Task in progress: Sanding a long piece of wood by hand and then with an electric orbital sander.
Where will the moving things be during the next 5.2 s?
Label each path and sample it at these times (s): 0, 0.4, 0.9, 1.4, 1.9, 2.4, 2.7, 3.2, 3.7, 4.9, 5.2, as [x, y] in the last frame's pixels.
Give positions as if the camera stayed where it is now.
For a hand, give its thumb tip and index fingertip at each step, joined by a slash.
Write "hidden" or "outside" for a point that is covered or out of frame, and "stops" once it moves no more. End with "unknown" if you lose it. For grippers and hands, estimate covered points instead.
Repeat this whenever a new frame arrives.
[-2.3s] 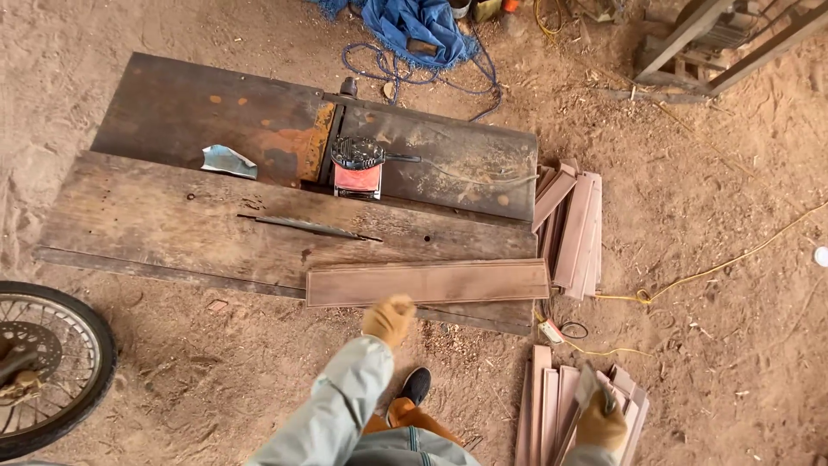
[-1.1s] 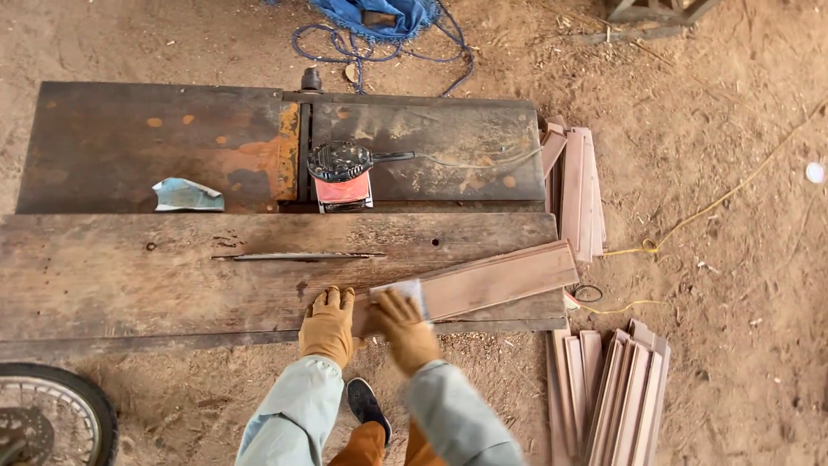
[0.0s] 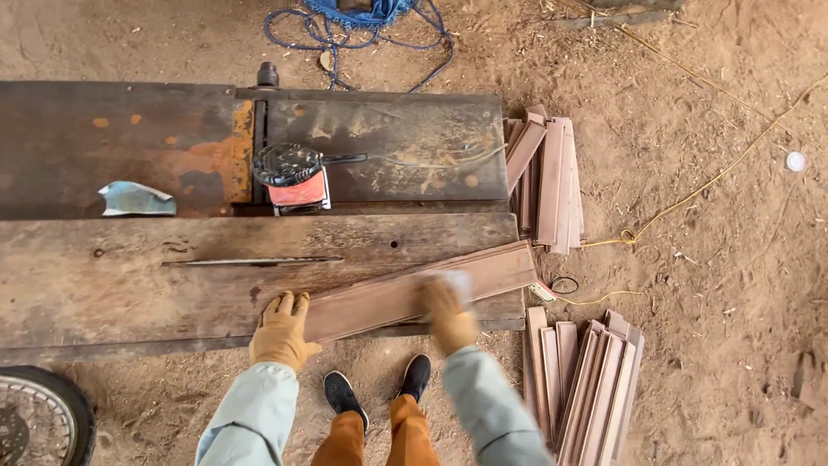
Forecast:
folded grey-white sandpaper: [449, 289] [417, 304] [395, 299] [401, 312] [489, 296] [544, 288] [386, 317] [378, 321] [455, 293] [364, 292] [528, 249]
right hand: [450, 309]/[429, 287] [421, 320]/[398, 298] [419, 308]/[389, 285] [416, 320]/[401, 298] [480, 314]/[470, 293] [512, 308]/[500, 291] [386, 339]/[368, 320] [388, 332]/[374, 326] [460, 304]/[453, 289] [345, 296]/[347, 288] [484, 249]/[485, 243]

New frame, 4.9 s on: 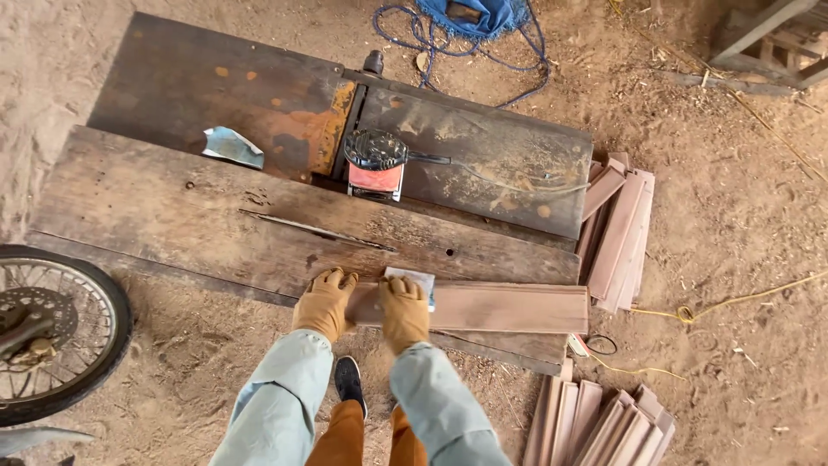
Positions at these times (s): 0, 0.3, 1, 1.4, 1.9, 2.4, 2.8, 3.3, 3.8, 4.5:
folded grey-white sandpaper: [411, 287] [591, 293] [543, 291] [529, 288] [463, 289] [498, 292] [471, 293] [516, 291] [430, 283] [587, 306]
left hand: [356, 329]/[354, 271] [359, 330]/[357, 271] [360, 331]/[358, 270] [367, 338]/[346, 254] [364, 338]/[346, 257] [361, 337]/[353, 265] [359, 336]/[353, 268] [360, 335]/[346, 251] [359, 328]/[336, 249] [368, 336]/[354, 265]
right hand: [393, 286]/[396, 278] [544, 280]/[545, 274] [526, 306]/[517, 272] [507, 303]/[498, 281] [447, 312]/[439, 285] [486, 302]/[478, 280] [466, 294]/[467, 279] [494, 286]/[489, 284] [410, 299]/[400, 284] [557, 306]/[555, 288]

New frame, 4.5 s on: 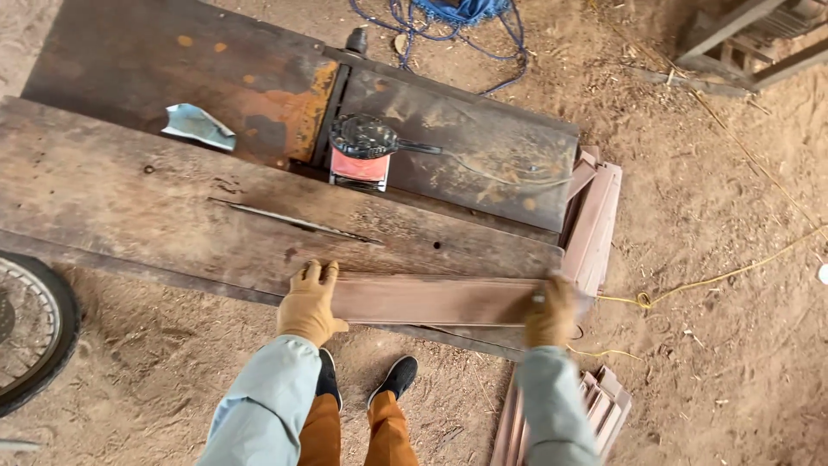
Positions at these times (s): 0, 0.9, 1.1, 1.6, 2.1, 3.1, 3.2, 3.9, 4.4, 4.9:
long pinkish wooden board: [452, 300] [451, 295] [450, 295] [453, 294] [452, 294] [453, 295] [453, 294] [446, 289] stops
folded grey-white sandpaper: [565, 295] [423, 309] [552, 312] [550, 310] [467, 288] [484, 311] [541, 314] [557, 303] [510, 301] [553, 310]
left hand: [349, 333]/[332, 258] [346, 325]/[328, 254] [347, 327]/[328, 255] [347, 325]/[329, 255] [348, 325]/[330, 253] [347, 326]/[329, 255] [346, 326]/[328, 255] [347, 323]/[328, 253] stops
right hand: [536, 295]/[535, 278] [418, 334]/[403, 302] [510, 318]/[514, 296] [518, 318]/[515, 294] [455, 310]/[443, 280] [482, 337]/[461, 307] [509, 327]/[505, 300] [521, 301]/[520, 280] [472, 312]/[465, 282] [523, 318]/[522, 292]

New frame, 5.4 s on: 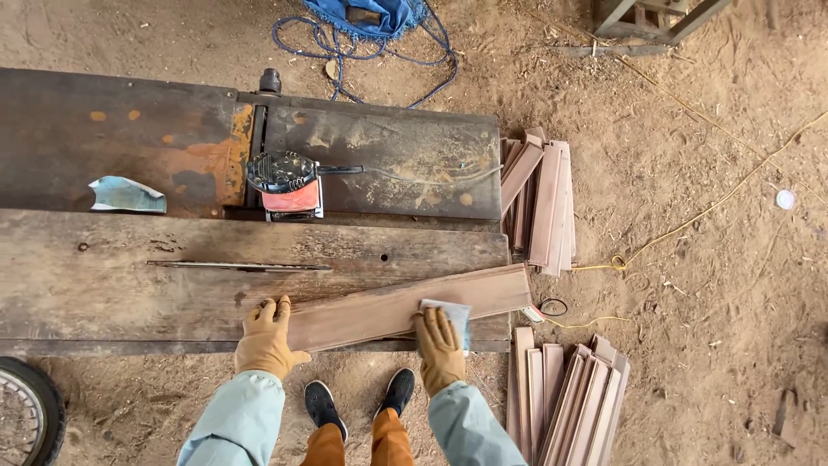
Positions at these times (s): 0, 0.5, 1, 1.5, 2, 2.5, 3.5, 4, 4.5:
long pinkish wooden board: [406, 308] [399, 311] [356, 319] [357, 316] [355, 313] [353, 315] [354, 311] [362, 317] [373, 308]
folded grey-white sandpaper: [448, 321] [424, 316] [422, 310] [462, 306] [506, 288] [496, 297] [418, 309] [445, 325] [451, 308]
left hand: [311, 362]/[283, 297] [299, 366]/[271, 297] [368, 351]/[342, 286] [369, 344]/[345, 285] [367, 342]/[344, 284] [366, 341]/[344, 283] [364, 343]/[343, 284] [341, 365]/[346, 287] [342, 348]/[352, 282]
right hand: [454, 326]/[447, 312] [418, 335]/[408, 305] [429, 327]/[406, 303] [461, 323]/[437, 300] [493, 312]/[473, 289] [482, 310]/[479, 284] [416, 308]/[415, 297] [426, 321]/[415, 321] [427, 320]/[423, 298]

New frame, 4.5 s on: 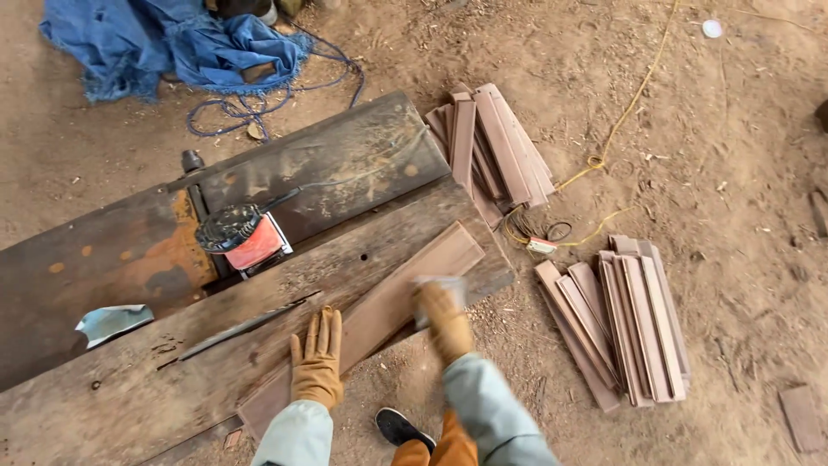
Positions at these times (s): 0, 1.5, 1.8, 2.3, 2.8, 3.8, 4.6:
long pinkish wooden board: [364, 326] [365, 330] [393, 321] [390, 333] [399, 374] [462, 395] [464, 404]
folded grey-white sandpaper: [440, 295] [470, 286] [478, 297] [484, 299] [432, 326] [353, 433] [476, 304]
left hand: [353, 374]/[333, 312] [349, 386]/[324, 323] [276, 419]/[275, 418] [262, 413]/[269, 405] [324, 450]/[275, 436] outside/[311, 431] outside/[331, 459]
right hand: [423, 316]/[412, 297] [458, 302]/[442, 284] [468, 310]/[456, 293] [473, 306]/[470, 294] [425, 333]/[411, 320] [404, 447]/[337, 451] [467, 317]/[454, 295]

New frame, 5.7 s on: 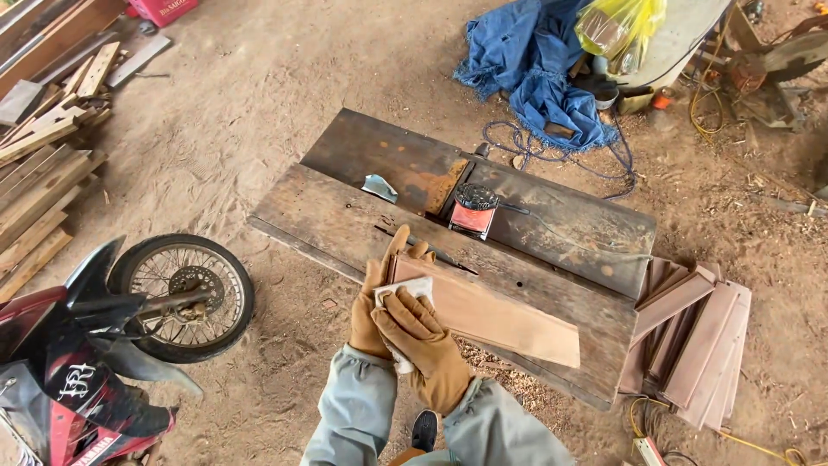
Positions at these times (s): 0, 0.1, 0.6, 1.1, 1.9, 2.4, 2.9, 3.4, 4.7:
folded grey-white sandpaper: [405, 308] [424, 317] [455, 332] [473, 339] [483, 338] [413, 335] [433, 340] [459, 332] [509, 316]
left hand: [364, 264]/[402, 234] [369, 265]/[400, 239] [372, 277]/[402, 251] [370, 273]/[394, 251] [351, 299]/[355, 288] [368, 304]/[373, 286] [356, 299]/[388, 281] [352, 304]/[394, 292] [394, 284]/[383, 284]
right hand: [416, 342]/[397, 309] [424, 353]/[405, 325] [453, 357]/[440, 344] [465, 360]/[455, 349] [491, 347]/[476, 328] [418, 365]/[397, 340] [452, 369]/[425, 339] [461, 339]/[447, 319] [496, 329]/[495, 302]

